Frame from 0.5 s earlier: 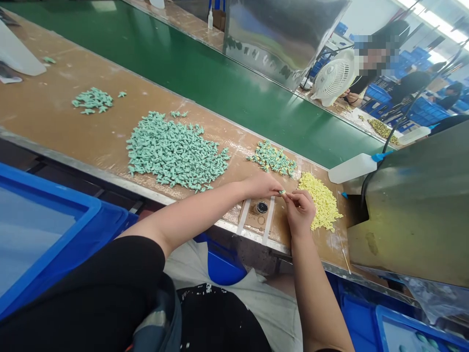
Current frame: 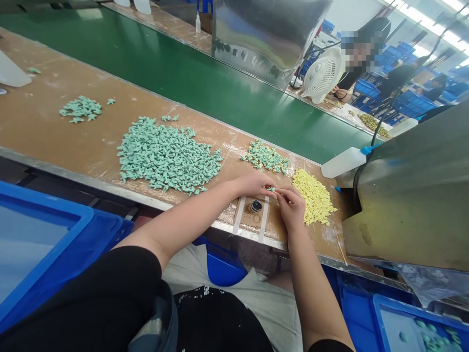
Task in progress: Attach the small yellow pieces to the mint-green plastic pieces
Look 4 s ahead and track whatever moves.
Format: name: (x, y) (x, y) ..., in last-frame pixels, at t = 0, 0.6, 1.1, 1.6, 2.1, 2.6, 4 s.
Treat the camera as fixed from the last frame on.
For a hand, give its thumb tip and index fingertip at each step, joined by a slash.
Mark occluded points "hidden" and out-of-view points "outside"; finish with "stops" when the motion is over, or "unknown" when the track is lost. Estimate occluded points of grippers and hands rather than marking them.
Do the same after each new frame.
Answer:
small yellow piece: hidden hidden hidden (279, 187) (277, 189) (277, 193) (260, 208)
left hand: (276, 197)/(274, 193) (270, 176)/(260, 180) (270, 175)/(265, 169) (283, 187)/(278, 192) (283, 189)/(275, 192) (282, 195)/(273, 195) (263, 185)/(260, 184)
right hand: (275, 191)/(273, 193) (294, 191)/(295, 187) (293, 193)/(293, 194) (280, 189)/(280, 189) (276, 190)/(278, 186) (279, 195)/(277, 195) (264, 212)/(259, 212)

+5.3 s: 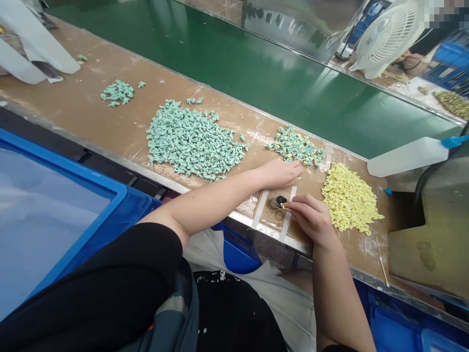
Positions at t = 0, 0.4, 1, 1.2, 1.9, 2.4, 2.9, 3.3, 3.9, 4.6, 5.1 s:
small yellow piece: (283, 205) (282, 206) (320, 185) (318, 183) (308, 186) (311, 182) hidden hidden hidden hidden hidden
mint-green plastic piece: hidden (307, 175) (311, 180) (311, 182) (304, 186) (308, 183) hidden hidden hidden hidden hidden
left hand: (295, 179)/(296, 175) (303, 178)/(306, 176) (308, 184)/(312, 185) (309, 187)/(311, 187) (301, 188)/(295, 193) (310, 192)/(302, 193) (298, 167)/(290, 171) (284, 169)/(287, 166) (308, 180)/(302, 182) stops
right hand: (289, 208)/(282, 207) (288, 207)/(281, 207) (322, 187)/(320, 186) (321, 186)/(318, 186) (308, 188)/(310, 194) (312, 186)/(311, 187) (338, 184)/(339, 181) (329, 183)/(329, 185) (306, 175)/(304, 181) (303, 178)/(301, 176) (305, 180)/(303, 178)

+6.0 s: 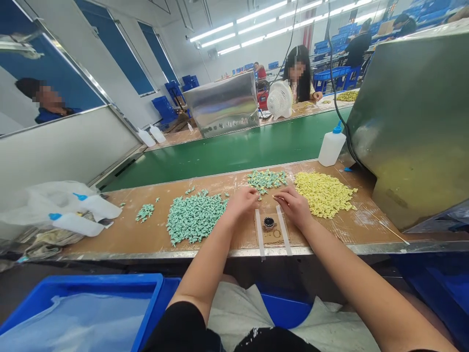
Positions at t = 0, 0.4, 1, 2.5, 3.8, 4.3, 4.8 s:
small yellow piece: (273, 197) (272, 197) (274, 197) (267, 223) (277, 197) (278, 196) (270, 192)
mint-green plastic piece: hidden hidden (262, 187) (271, 187) (278, 197) (275, 196) (269, 193)
left hand: (259, 195)/(258, 195) (232, 201)/(232, 201) (263, 183)/(261, 180) (276, 190)/(274, 189) (279, 200)/(277, 205) (282, 199)/(279, 205) (273, 190)/(272, 198)
right hand: (276, 197)/(273, 197) (274, 199)/(272, 199) (275, 197)/(274, 199) (269, 223)/(268, 225) (277, 198)/(281, 200) (278, 197)/(278, 196) (301, 191)/(300, 189)

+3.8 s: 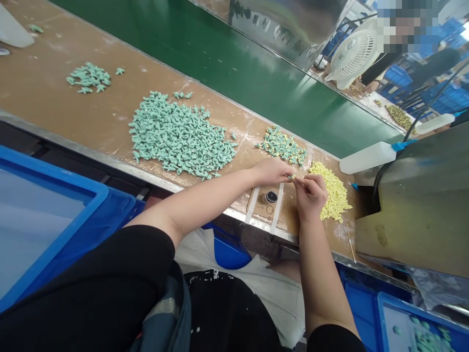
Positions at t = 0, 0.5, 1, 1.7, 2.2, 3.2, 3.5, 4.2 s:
small yellow piece: (293, 177) (295, 176) (293, 168) (290, 155) (277, 169) hidden hidden hidden
mint-green plastic piece: (290, 176) (292, 175) (290, 168) (288, 157) (276, 169) hidden hidden hidden
small yellow piece: hidden hidden hidden hidden (304, 179) (297, 185) (297, 181) (291, 180)
left hand: (289, 180)/(283, 183) (299, 183)/(287, 185) (299, 168)/(287, 174) (294, 150)/(292, 163) (281, 173)/(280, 168) (308, 187)/(282, 187) (267, 141)/(261, 145) (254, 137)/(253, 139)
right hand: (294, 179)/(295, 182) (295, 178)/(293, 176) (314, 183)/(313, 180) (304, 180)/(303, 182) (305, 180)/(302, 181) (295, 187)/(292, 185) (299, 185)/(293, 183) (292, 183)/(287, 182)

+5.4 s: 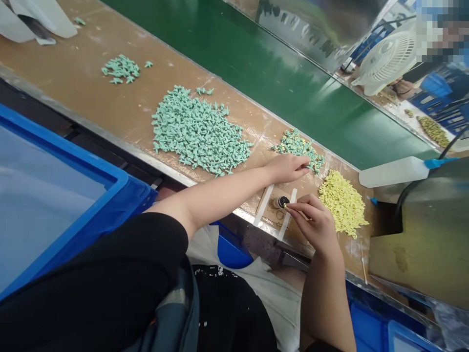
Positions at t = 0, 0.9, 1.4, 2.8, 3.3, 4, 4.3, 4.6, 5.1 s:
small yellow piece: (285, 205) (322, 187) (313, 188) hidden hidden hidden hidden hidden hidden
mint-green plastic piece: (308, 166) (313, 185) (309, 189) hidden hidden hidden hidden hidden hidden
left hand: (307, 170)/(302, 172) (307, 190)/(297, 188) (301, 191)/(293, 191) (294, 170)/(290, 172) (305, 174)/(297, 176) (324, 183)/(309, 192) (327, 189)/(305, 190) (321, 188)/(304, 193) unknown
right hand: (289, 209)/(284, 208) (324, 189)/(322, 190) (314, 190)/(314, 192) (318, 190)/(316, 190) (309, 190)/(308, 189) (316, 185)/(313, 184) (313, 189)/(311, 187) (313, 191)/(310, 190) unknown

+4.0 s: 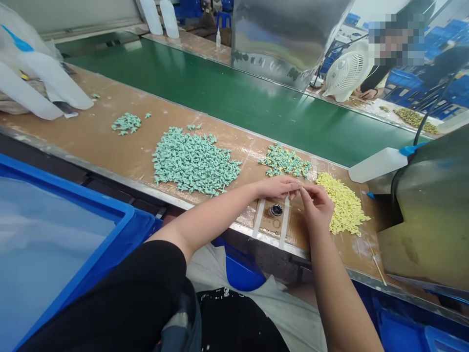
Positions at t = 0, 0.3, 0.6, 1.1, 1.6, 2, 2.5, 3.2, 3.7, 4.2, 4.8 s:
small yellow piece: (302, 187) (300, 190) (296, 192) (295, 193) (293, 193) (298, 192) (296, 192) (292, 195) (281, 212) (275, 212) (303, 188)
mint-green plastic piece: hidden hidden hidden hidden hidden hidden hidden (285, 162) (290, 161) (291, 161) (296, 180)

